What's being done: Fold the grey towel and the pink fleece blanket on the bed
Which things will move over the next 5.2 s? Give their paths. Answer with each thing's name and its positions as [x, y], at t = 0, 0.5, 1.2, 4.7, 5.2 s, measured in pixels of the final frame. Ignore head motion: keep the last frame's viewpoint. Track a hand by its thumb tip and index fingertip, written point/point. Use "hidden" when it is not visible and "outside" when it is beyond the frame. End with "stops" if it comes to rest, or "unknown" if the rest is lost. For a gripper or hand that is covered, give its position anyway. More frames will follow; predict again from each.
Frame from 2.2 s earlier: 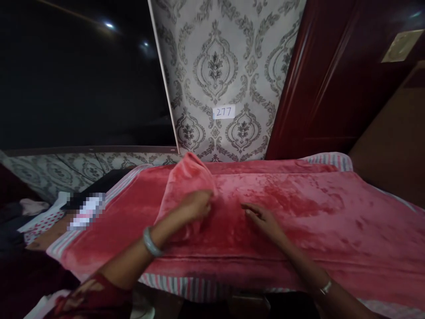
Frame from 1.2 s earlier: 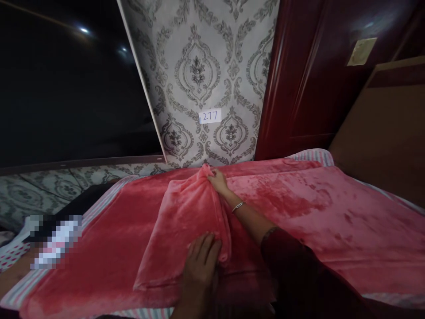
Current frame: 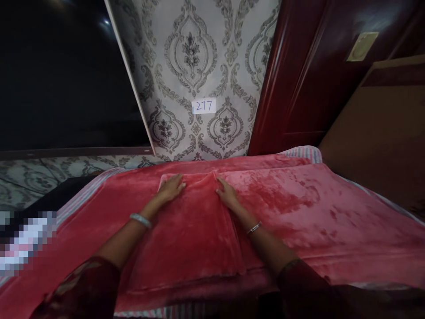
left hand: [183, 185]/[182, 178] [182, 187]/[181, 179] [180, 186]/[178, 180] [256, 163]/[255, 162] unknown
right hand: [218, 191]/[216, 179] [205, 181]/[207, 169] [206, 189]/[214, 180] [309, 251]/[291, 231] [301, 258]/[284, 237]

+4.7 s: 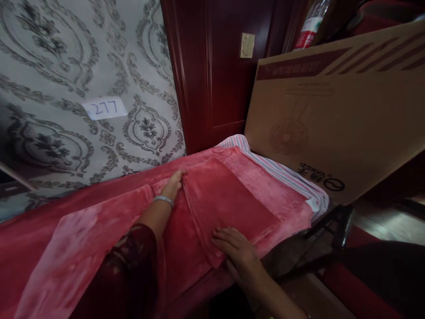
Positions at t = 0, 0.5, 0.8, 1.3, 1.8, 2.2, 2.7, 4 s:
right hand: [230, 253]/[211, 240] [225, 262]/[205, 249] [220, 263]/[201, 251] [223, 187]/[220, 174] [214, 193]/[212, 181] [190, 236]/[186, 214] [207, 298]/[193, 262] [220, 229]/[218, 209]

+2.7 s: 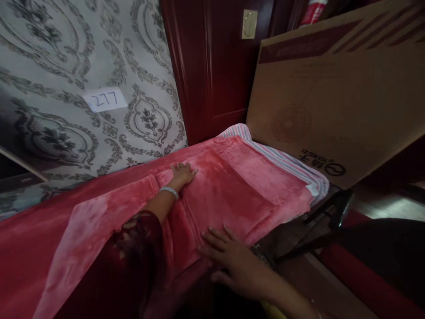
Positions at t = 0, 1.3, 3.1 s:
pink fleece blanket: [179, 222] [179, 222] [152, 241]
left hand: [199, 170]/[193, 165] [201, 180]/[198, 167] [111, 234]/[137, 216]
right hand: [211, 270]/[198, 241] [222, 213]/[220, 196] [154, 200]/[151, 196]

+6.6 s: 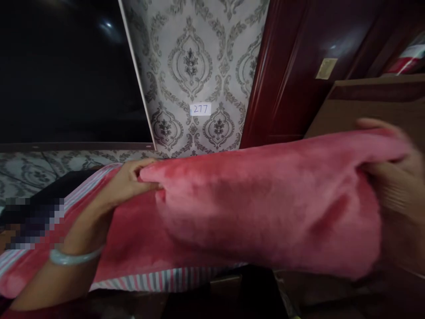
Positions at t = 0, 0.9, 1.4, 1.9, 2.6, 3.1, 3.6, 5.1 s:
pink fleece blanket: [272, 199] [211, 205] [209, 209] [208, 212] [206, 209] [211, 220] [209, 211] [209, 210]
left hand: [169, 184]/[166, 173] [161, 208]/[161, 214] unknown
right hand: [331, 149]/[331, 126] [276, 208]/[271, 211] unknown

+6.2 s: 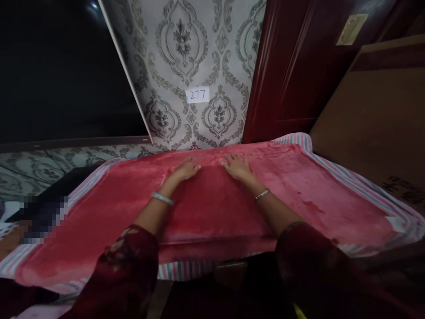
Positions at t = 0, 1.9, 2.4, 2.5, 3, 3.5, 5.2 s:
left hand: [199, 169]/[196, 161] [173, 165]/[174, 169] [169, 168]/[171, 172] [168, 167]/[171, 172] [194, 167]/[191, 162] [195, 185]/[191, 175] [214, 243]/[218, 220]
right hand: [221, 164]/[224, 157] [240, 166]/[242, 167] unknown

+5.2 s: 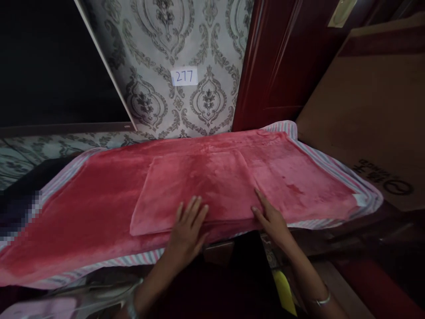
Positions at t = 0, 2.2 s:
pink fleece blanket: [196, 191] [195, 180]
left hand: [203, 227]/[206, 205] [140, 163]/[137, 160]
right hand: [252, 205]/[254, 189] [233, 178]/[232, 170]

